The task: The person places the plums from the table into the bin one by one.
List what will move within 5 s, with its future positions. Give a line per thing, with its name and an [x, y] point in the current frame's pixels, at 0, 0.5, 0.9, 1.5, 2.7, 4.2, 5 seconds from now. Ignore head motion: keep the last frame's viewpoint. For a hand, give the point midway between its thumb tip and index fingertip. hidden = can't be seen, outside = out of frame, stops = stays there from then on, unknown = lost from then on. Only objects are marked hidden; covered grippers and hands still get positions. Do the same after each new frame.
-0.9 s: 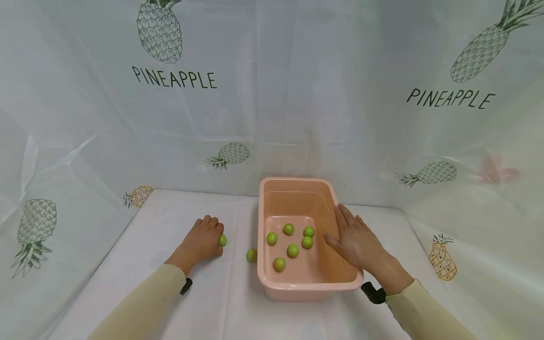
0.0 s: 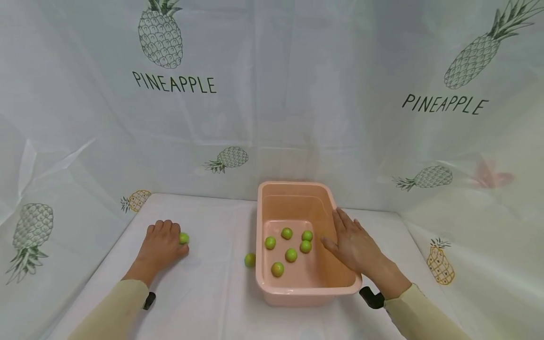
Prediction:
green plum: [184, 238] [184, 234] [198, 222] [218, 209] [286, 219] [307, 265] [307, 265]
left hand: [175, 244] [176, 239] [192, 228] [213, 212] [285, 223] [257, 210] [248, 261]

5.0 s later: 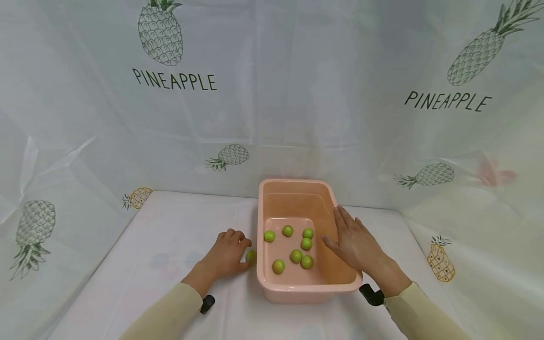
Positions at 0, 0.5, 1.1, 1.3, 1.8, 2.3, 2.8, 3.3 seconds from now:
green plum: [251, 256] [247, 254] [225, 239] [224, 228] [238, 203] [279, 223] [282, 226] [283, 254]
left hand: [249, 258] [243, 258] [219, 242] [217, 233] [233, 206] [275, 229] [280, 232] [276, 223]

